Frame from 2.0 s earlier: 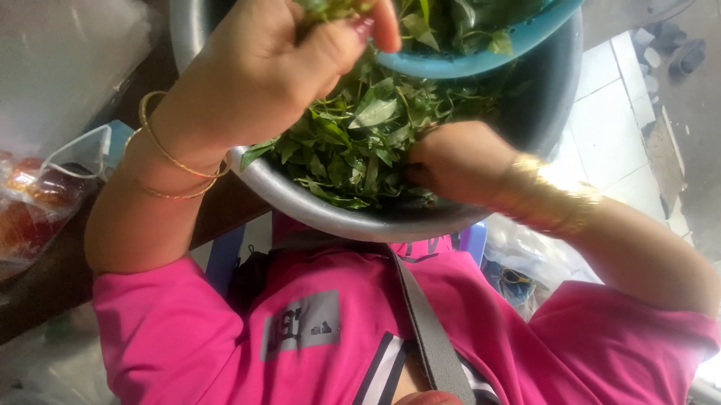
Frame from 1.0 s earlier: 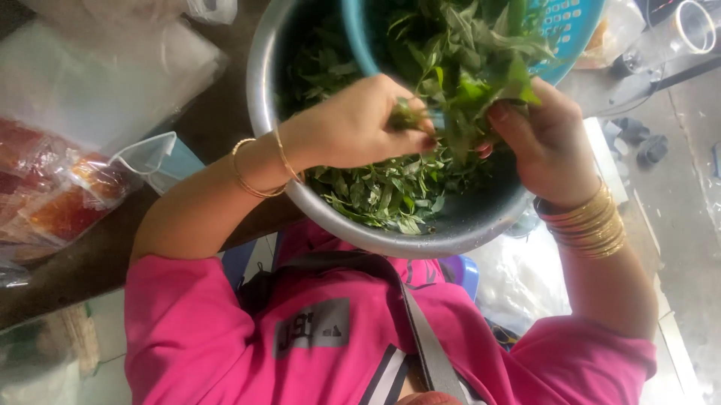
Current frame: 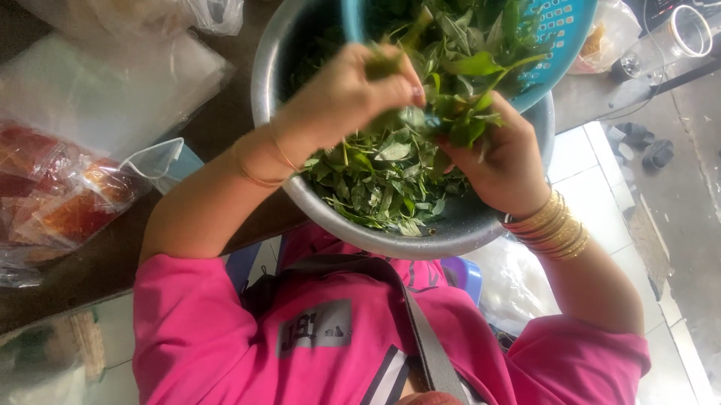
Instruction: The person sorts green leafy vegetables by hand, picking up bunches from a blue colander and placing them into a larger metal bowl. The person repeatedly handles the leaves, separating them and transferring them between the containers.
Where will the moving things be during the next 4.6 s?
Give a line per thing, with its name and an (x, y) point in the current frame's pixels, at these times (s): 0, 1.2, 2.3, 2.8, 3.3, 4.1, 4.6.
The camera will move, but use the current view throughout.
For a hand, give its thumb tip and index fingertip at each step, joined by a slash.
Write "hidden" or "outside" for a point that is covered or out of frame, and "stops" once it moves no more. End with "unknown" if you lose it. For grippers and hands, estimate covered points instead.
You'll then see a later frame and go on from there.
bundle of green stems: (389, 62) (392, 75) (355, 32) (351, 36) (366, 60) (386, 90) (379, 103)
handful of leafy greens: (464, 113) (462, 118) (495, 12) hidden hidden hidden hidden
handful of leafy greens: hidden hidden hidden hidden hidden (447, 178) (425, 185)
left hand: (418, 100)/(413, 115) (439, 89)/(444, 86) (365, 53)/(366, 73) (357, 2)/(347, 49) (376, 37)/(386, 32) (399, 121)/(391, 117) (387, 126)/(371, 120)
right hand: (440, 135)/(450, 111) (438, 125)/(427, 121) (485, 48)/(488, 62) (576, 18)/(573, 41) (407, 192)/(399, 187) (449, 197)/(432, 159) (422, 192)/(415, 180)

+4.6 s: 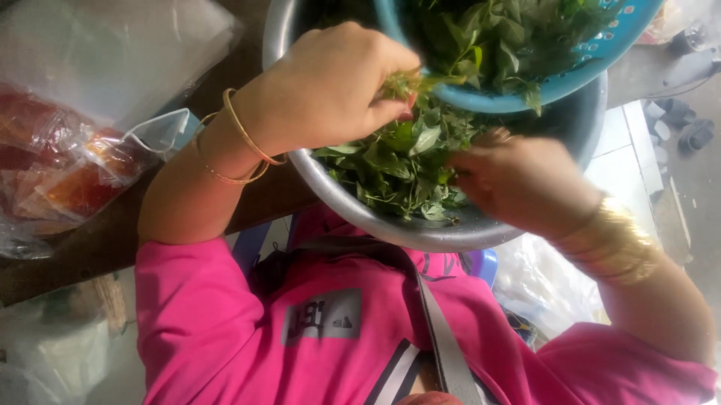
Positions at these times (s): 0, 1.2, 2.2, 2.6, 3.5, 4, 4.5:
bundle of green stems: (406, 84) (422, 121) (445, 74) (415, 8) (457, 125) (454, 93) (422, 29)
handful of leafy greens: (448, 174) (459, 152) (495, 131) (492, 151) (480, 158) (480, 115) (480, 134)
left hand: (413, 111)/(395, 104) (421, 140)/(389, 135) (494, 121)/(486, 107) (422, 36)/(413, 66) (440, 123)/(466, 109) (449, 116)/(437, 109) (467, 64)/(461, 83)
right hand: (444, 182)/(437, 168) (469, 146)/(465, 152) (505, 108)/(496, 113) (472, 132)/(501, 137) (478, 137)/(478, 147) (466, 107)/(477, 92) (479, 109)/(480, 94)

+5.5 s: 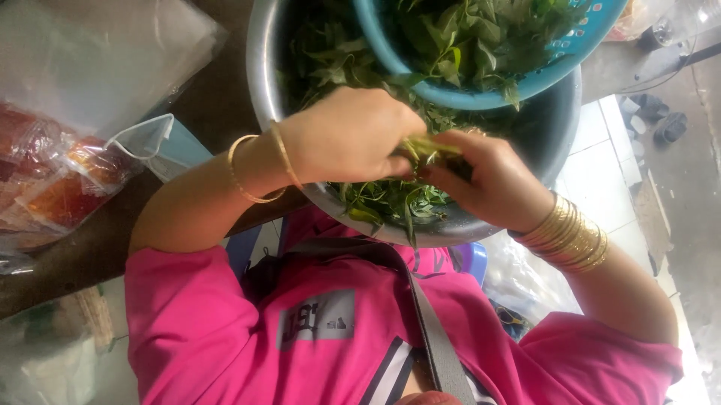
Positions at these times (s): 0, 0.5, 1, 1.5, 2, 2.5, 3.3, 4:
bundle of green stems: (419, 149) (415, 67) (431, 100) (433, 107) (416, 111) (409, 116) (419, 54) (390, 23)
handful of leafy greens: (451, 166) (479, 127) (474, 104) (502, 114) (476, 69) (472, 72) (459, 138) (394, 181)
left hand: (414, 168)/(406, 151) (444, 101)/(417, 102) (426, 116)/(436, 138) (444, 134)/(443, 127) (423, 133)/(402, 123) (418, 139)/(404, 130) (451, 104)/(444, 96) (422, 27)/(418, 62)
right hand: (425, 178)/(425, 154) (484, 122)/(472, 117) (493, 93)/(484, 88) (537, 80)/(519, 65) (473, 106)/(476, 119) (471, 112)/(447, 73) (440, 118)/(430, 122) (398, 201)/(402, 180)

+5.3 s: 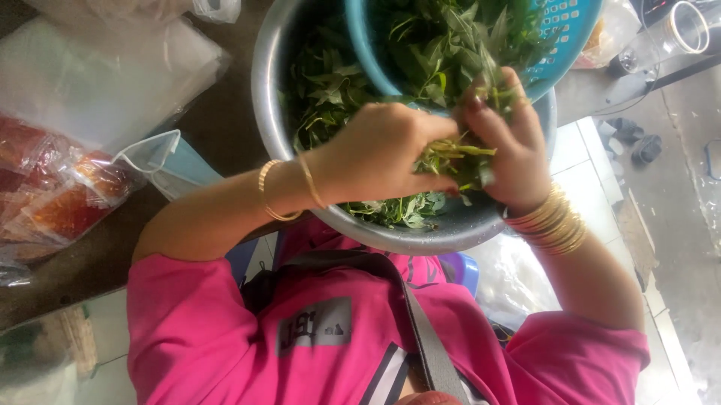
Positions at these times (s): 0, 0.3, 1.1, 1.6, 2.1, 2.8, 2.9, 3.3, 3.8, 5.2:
blue plastic colander: (473, 37) (473, 37) (473, 37) (473, 37) (473, 37) (473, 37) (473, 37) (473, 37) (473, 37) (439, 25)
bundle of green stems: (443, 154) (445, 153) (408, 114) (398, 85) (421, 141) (416, 93) (420, 94) (386, 54) (395, 60) (389, 68)
handful of leafy greens: (484, 107) (499, 102) (469, 132) hidden hidden hidden hidden hidden hidden hidden
handful of leafy greens: hidden hidden hidden (408, 190) (465, 189) (466, 153) (451, 157) (467, 175) (458, 183) (451, 147)
left hand: (455, 187)/(452, 150) (439, 168)/(451, 141) (438, 135)/(445, 106) (427, 96)/(408, 98) (436, 157)/(417, 158) (440, 128)/(428, 125) (439, 128)/(431, 125) (400, 48)/(389, 81) (403, 78)/(404, 85) (378, 61)/(372, 53)
right hand: (473, 116)/(466, 106) (502, 94)/(505, 70) (444, 141)/(439, 131) (405, 206)/(419, 173) (456, 185)/(451, 178) (457, 135)/(442, 119) (429, 148)/(427, 134) (455, 166)/(468, 173) (452, 181)/(452, 174) (445, 154)/(450, 146)

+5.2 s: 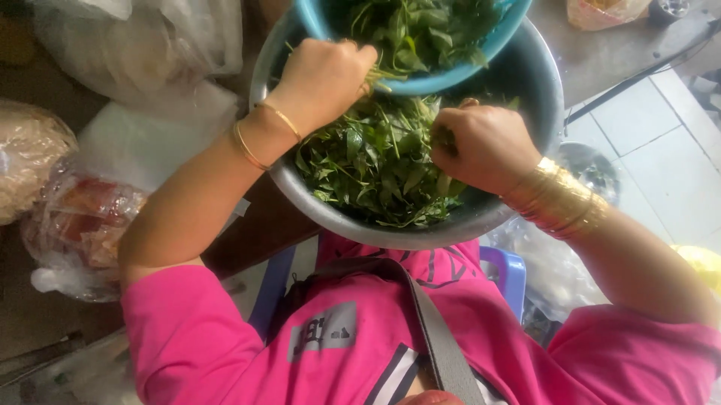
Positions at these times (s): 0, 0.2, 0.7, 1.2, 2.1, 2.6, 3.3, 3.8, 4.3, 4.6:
blue plastic colander: (412, 28) (421, 32) (384, 33) (386, 36) (387, 62) stops
bundle of green stems: (374, 79) (378, 91) (369, 104) (372, 108) (406, 127) (399, 88) (417, 119) (421, 103) (428, 117) (443, 126)
handful of leafy greens: (445, 141) (449, 144) (493, 172) (475, 166) (520, 129) (532, 118) (500, 141) (495, 136) (491, 117) (514, 114)
left hand: (362, 75)/(354, 70) (366, 94)/(358, 87) (341, 93)/(344, 105) (372, 122)/(372, 103) (439, 158)/(417, 163) (420, 113)/(418, 128) (436, 136)/(436, 135) (450, 134)/(447, 105) (452, 133)/(439, 136) (459, 139)/(451, 142)
right hand: (439, 148)/(445, 140) (428, 147)/(442, 142) (490, 168)/(476, 164) (467, 179)/(466, 163) (532, 124)/(512, 107) (523, 99)/(523, 90) (477, 148)/(471, 138) (477, 139)/(467, 140) (480, 125)/(484, 104) (513, 115)/(503, 93)

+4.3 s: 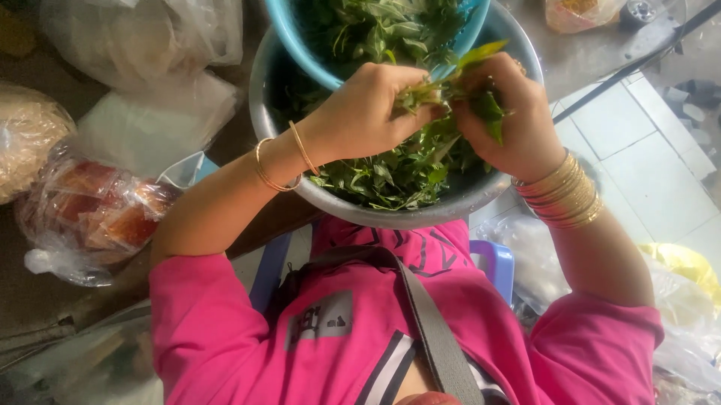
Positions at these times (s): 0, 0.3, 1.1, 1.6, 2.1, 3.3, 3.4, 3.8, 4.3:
bundle of green stems: (417, 97) (431, 107) (394, 88) (384, 50) (380, 71) (391, 101) (404, 103) (395, 103) (409, 127)
handful of leafy greens: (475, 99) (496, 97) (475, 131) (464, 131) (441, 152) (498, 133) (504, 129) (458, 181) (465, 148)
left hand: (439, 112)/(427, 115) (446, 119)/(439, 122) (417, 112)/(416, 111) (399, 81)/(399, 86) (404, 92)/(396, 93) (414, 129)/(416, 125) (424, 129)/(427, 122) (418, 131)/(406, 121) (416, 149)/(406, 128)
right hand: (465, 108)/(468, 86) (495, 98)/(486, 77) (461, 132)/(443, 117) (446, 133)/(449, 115) (437, 154)/(433, 134) (468, 129)/(455, 129) (472, 115)/(465, 130) (449, 182)/(413, 166) (445, 161)/(430, 147)

